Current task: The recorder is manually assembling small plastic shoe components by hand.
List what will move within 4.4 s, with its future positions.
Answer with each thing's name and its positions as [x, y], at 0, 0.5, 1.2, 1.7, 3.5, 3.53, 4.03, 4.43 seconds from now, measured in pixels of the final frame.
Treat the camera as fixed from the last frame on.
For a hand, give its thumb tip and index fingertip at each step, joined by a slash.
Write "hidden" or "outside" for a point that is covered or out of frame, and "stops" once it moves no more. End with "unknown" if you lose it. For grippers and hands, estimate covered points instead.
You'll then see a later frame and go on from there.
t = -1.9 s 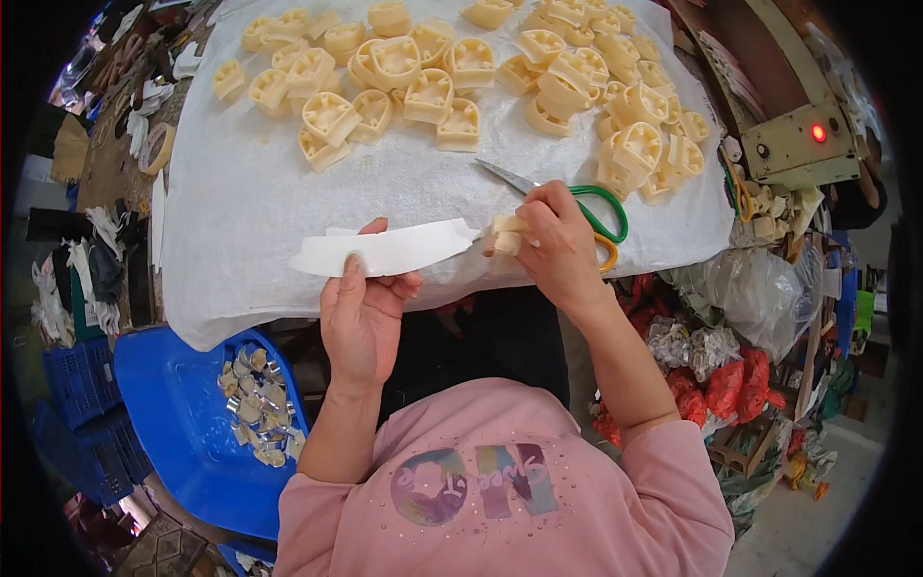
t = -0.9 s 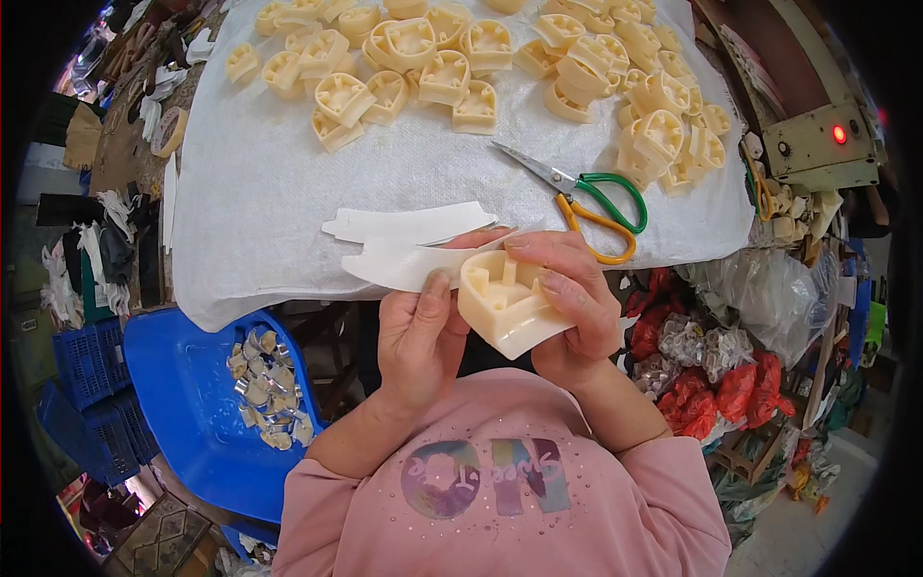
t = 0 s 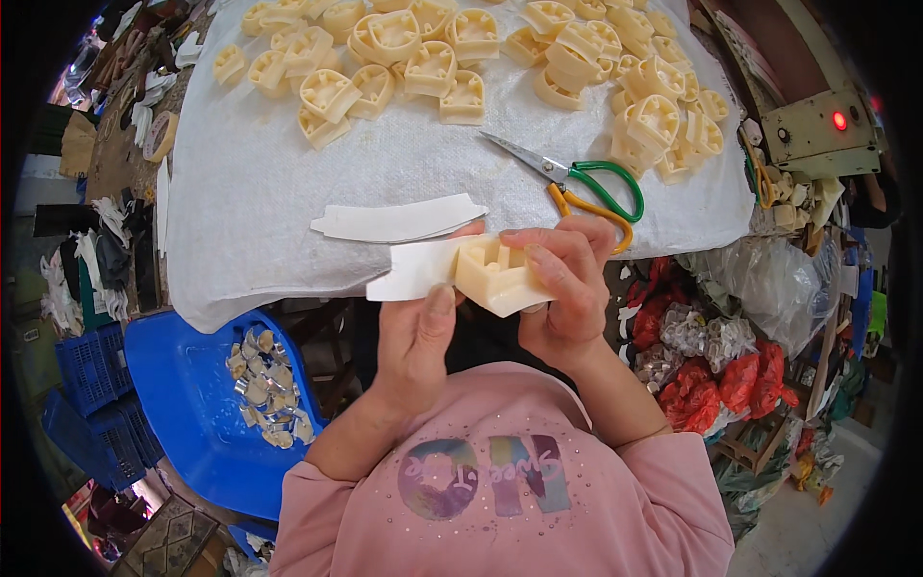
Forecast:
cream plastic heel block: [499, 274] [486, 274] [489, 271] [511, 315] [494, 312] [496, 313] [502, 298] [501, 289]
white-backed silver covering strip: [430, 268] [443, 274] [474, 268] [491, 306] [514, 280] [516, 281] [510, 273] [501, 268]
left hand: [434, 280]/[461, 230] [432, 284]/[441, 260] [453, 290]/[467, 256] [487, 315]/[482, 286] [482, 335]/[480, 337] [482, 335]/[481, 338] [489, 327]/[486, 338] [485, 315]/[483, 318]
right hand: [511, 275]/[526, 257] [518, 302]/[476, 272] [510, 300]/[482, 273] [526, 322]/[494, 291] [564, 275]/[536, 267] [564, 276]/[539, 269] [556, 299]/[529, 279] [542, 305]/[517, 274]

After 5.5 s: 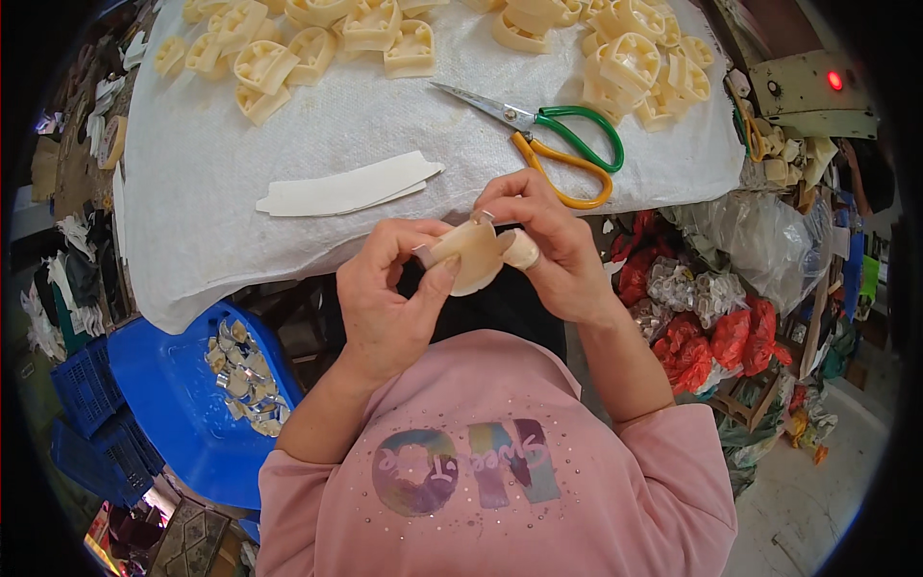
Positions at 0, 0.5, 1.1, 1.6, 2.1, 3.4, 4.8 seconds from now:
cream plastic heel block: [470, 257] [477, 268] [472, 264] [481, 269] [482, 254] [462, 282] [451, 271]
white-backed silver covering strip: [477, 221] [441, 259] [494, 242] [446, 254] [447, 251] [431, 263] [445, 231]
left hand: [451, 259]/[433, 247] [465, 265]/[452, 253] [457, 260]/[445, 244] [470, 264]/[457, 257] [463, 286]/[475, 269] [401, 239]/[458, 193] [413, 234]/[439, 202]
right hand: [492, 246]/[483, 216] [490, 242]/[493, 233] [518, 210]/[501, 205] [491, 236]/[492, 233] [495, 281]/[485, 178] [468, 208]/[436, 223] [470, 237]/[439, 215]

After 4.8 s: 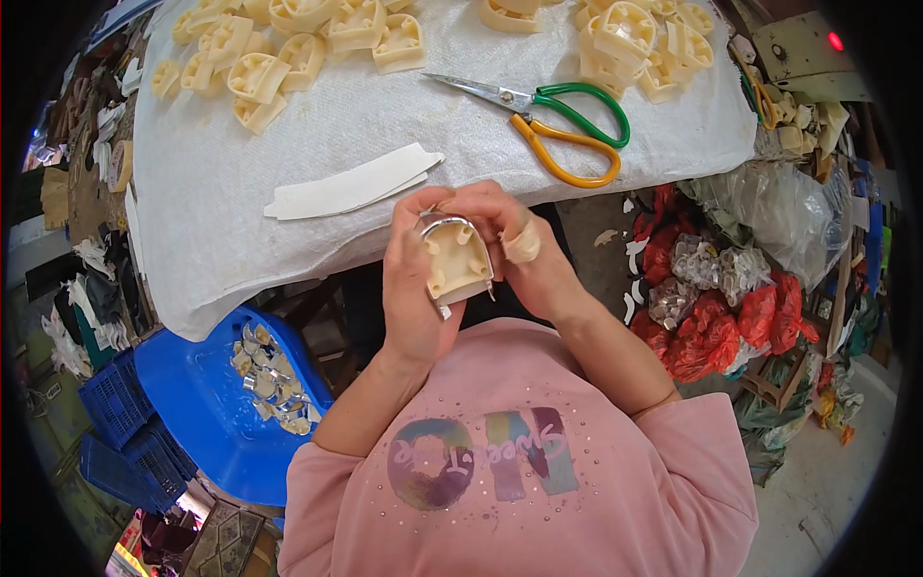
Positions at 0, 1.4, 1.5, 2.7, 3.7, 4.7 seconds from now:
cream plastic heel block: [457, 261] [469, 244] [469, 247] [459, 230] [507, 221] [484, 240]
white-backed silver covering strip: [448, 221] [454, 276] [454, 281] [438, 199] [480, 204] [455, 233]
left hand: [414, 227]/[441, 193] [468, 272]/[451, 196] [466, 274]/[454, 198] [469, 240]/[457, 183] [462, 265]/[456, 227] [479, 276]/[474, 268]
right hand: [474, 225]/[442, 205] [487, 187]/[478, 199] [484, 190]/[479, 204] [481, 217]/[467, 166] [522, 155]/[495, 160] [473, 185]/[458, 196]

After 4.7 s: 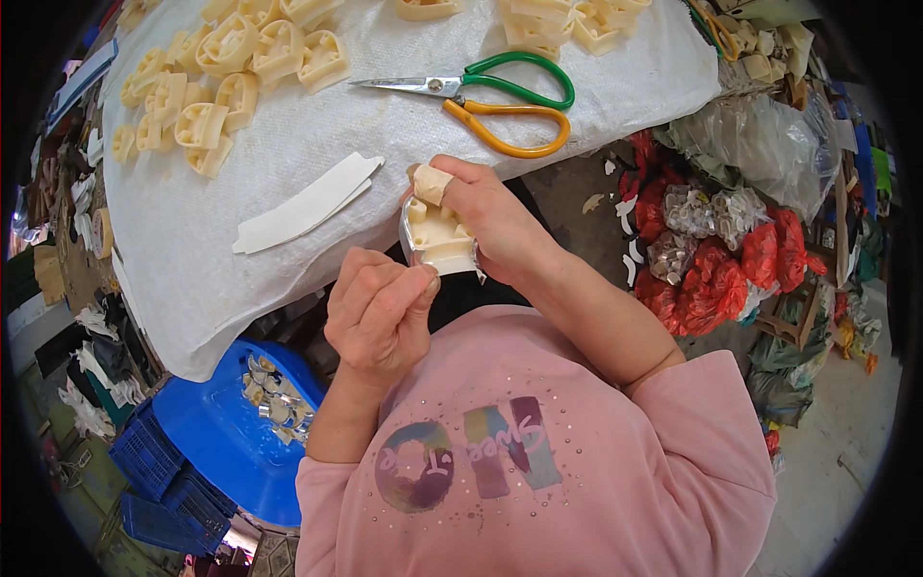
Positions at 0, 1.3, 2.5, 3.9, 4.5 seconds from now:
cream plastic heel block: [440, 234] [398, 240] [400, 235] [355, 243] [359, 239]
white-backed silver covering strip: [407, 234] [406, 210] [398, 204] [353, 213] [357, 210]
scissors with green and yellow handles: [454, 91] [454, 91] [457, 90] [520, 236] [524, 235]
left hand: [437, 271]/[428, 265] [416, 280]/[419, 268] [421, 279]/[395, 248] [368, 276]/[357, 254] [372, 272]/[357, 258]
right hand: [418, 182]/[406, 196] [453, 233]/[456, 259] [537, 110]/[512, 76] [572, 243]/[549, 200] [565, 249]/[548, 202]

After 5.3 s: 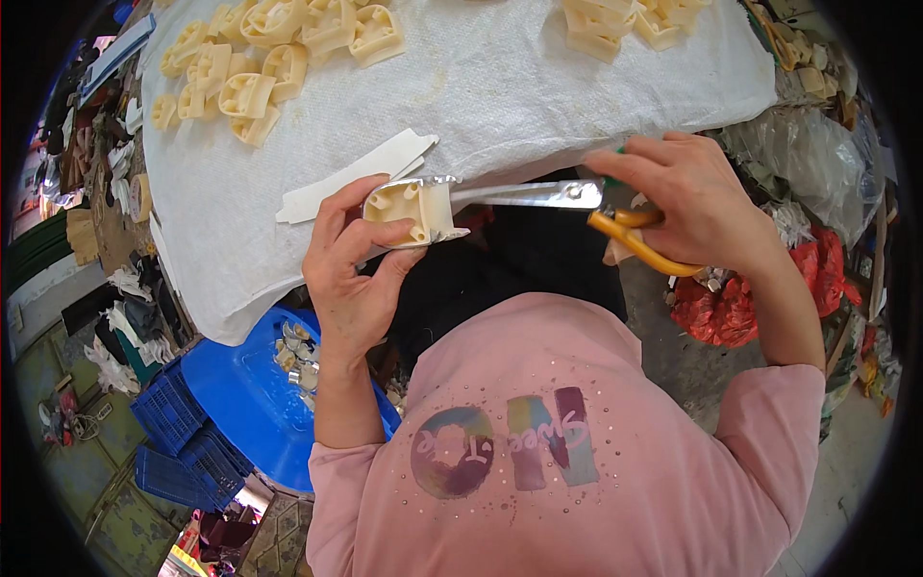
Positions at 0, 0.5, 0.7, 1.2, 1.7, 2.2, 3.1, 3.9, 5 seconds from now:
cream plastic heel block: [410, 212] [408, 227] [412, 226] [419, 222] [435, 172] [503, 126] [502, 126] [493, 127] [443, 152]
white-backed silver covering strip: [408, 183] [407, 197] [414, 194] [424, 186] [435, 140] [503, 103] [492, 102] [492, 103] [442, 118]
scissors with green and yellow handles: [593, 196] [540, 272] [539, 270] [535, 270] [615, 146] [728, 66] [637, 59] [684, 76] [652, 59]
left hand: [422, 246]/[408, 232] [437, 252]/[412, 245] [443, 252]/[419, 245] [450, 247]/[425, 242] [441, 208]/[427, 190] [478, 174]/[483, 148] [483, 169]/[482, 146] [478, 171]/[479, 146] [462, 189]/[439, 179]
right hand: [618, 242]/[601, 173] [565, 313]/[530, 263] [553, 317]/[526, 266] [542, 318]/[520, 273] [624, 223]/[625, 139] [687, 83]/[686, 14] [601, 76]/[590, 29] [653, 94]/[652, 39] [619, 79]/[611, 34]

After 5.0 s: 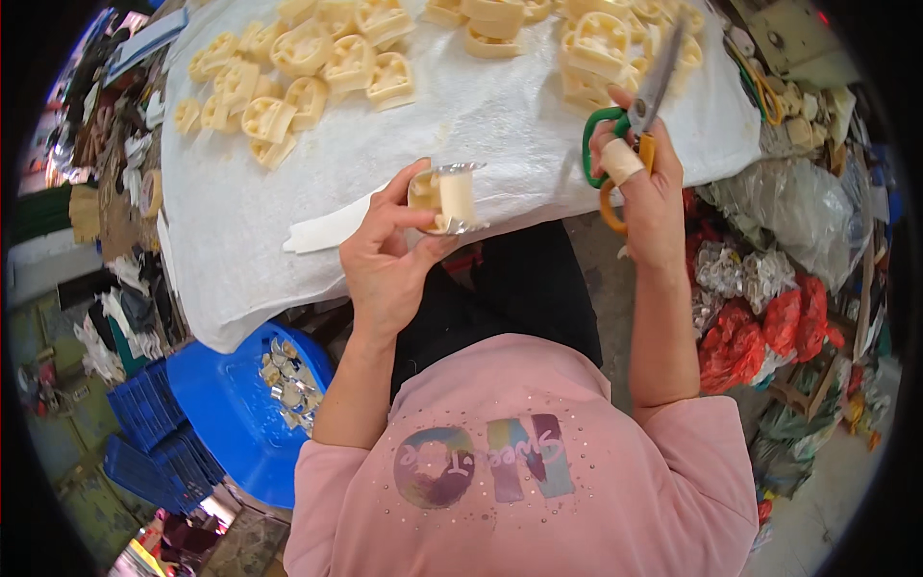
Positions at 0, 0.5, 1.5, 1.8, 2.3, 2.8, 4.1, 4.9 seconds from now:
cream plastic heel block: [444, 199] [271, 357] [272, 400] stops
white-backed silver covering strip: [447, 169] [281, 354] [267, 391] [267, 391] [267, 391] [267, 391] hidden hidden
scissors with green and yellow handles: [636, 124] [495, 121] stops
white-backed silver covering strip: [337, 225] [337, 225] [337, 222] [335, 223] [335, 225] [337, 207] [317, 195] [298, 199]
cream plastic heel block: hidden hidden hidden hidden hidden hidden outside [382, 76]
left hand: [457, 232]/[438, 220] [287, 369]/[274, 370] [299, 283]/[288, 267] [314, 257]/[302, 242] [316, 242]/[303, 241] [345, 246]/[322, 234] [302, 202]/[335, 171] [274, 221]/[302, 176]
right hand: [605, 142]/[605, 98] [516, 147]/[505, 100] [372, 236]/[368, 228] [370, 232]/[369, 224] [373, 224]/[367, 216] [368, 218]/[359, 207] [430, 13]/outside [393, 82]/[387, 40]

